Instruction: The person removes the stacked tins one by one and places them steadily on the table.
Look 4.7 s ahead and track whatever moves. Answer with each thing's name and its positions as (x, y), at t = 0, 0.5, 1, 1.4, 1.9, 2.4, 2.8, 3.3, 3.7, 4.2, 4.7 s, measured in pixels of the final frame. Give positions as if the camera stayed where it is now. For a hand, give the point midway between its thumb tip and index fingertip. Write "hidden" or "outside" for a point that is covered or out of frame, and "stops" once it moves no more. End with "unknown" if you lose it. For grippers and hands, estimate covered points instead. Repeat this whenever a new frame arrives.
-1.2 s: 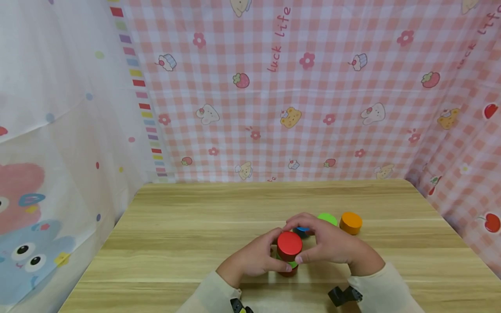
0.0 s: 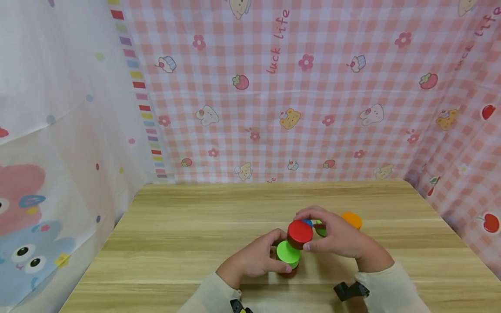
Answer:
round red tin: (300, 234) (308, 227) (317, 221) (329, 214) (342, 210) (352, 208) (363, 208) (371, 209) (375, 212) (375, 216) (374, 219)
right hand: (295, 230) (303, 221) (311, 216) (323, 209) (334, 205) (344, 203) (355, 203) (362, 205) (367, 208) (369, 211) (367, 213)

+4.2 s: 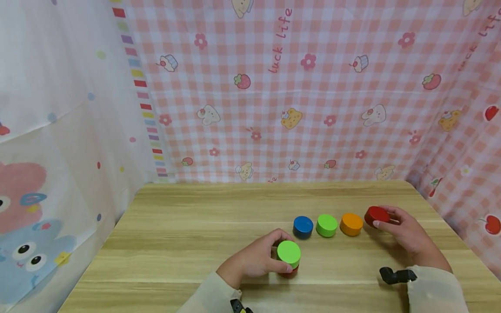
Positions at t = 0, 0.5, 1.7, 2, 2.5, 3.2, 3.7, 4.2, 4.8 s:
left hand: (291, 250) (291, 250) (291, 252) (289, 251) (287, 253) (286, 257) stops
right hand: (370, 212) (368, 214) (368, 213) (368, 206) (360, 195) (340, 196) (325, 200) (306, 214) (290, 234)

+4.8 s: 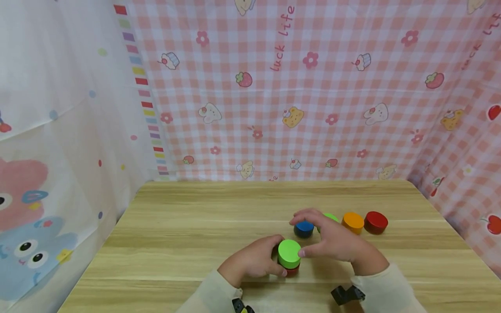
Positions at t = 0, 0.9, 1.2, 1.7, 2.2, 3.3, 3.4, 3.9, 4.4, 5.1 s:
round lime green tin: (290, 253) (290, 254) (290, 253) (294, 246) (308, 233) (340, 215) (343, 214) (362, 209) (380, 208) (401, 213)
right hand: (291, 233) (286, 248) (286, 249) (290, 243) (303, 229) (332, 211) (335, 210) (352, 205) (370, 203) (391, 207)

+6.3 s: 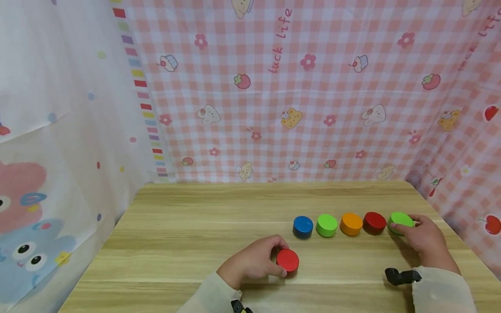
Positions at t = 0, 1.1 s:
round red tin: (287, 263) (276, 226)
left hand: (285, 259) (274, 222)

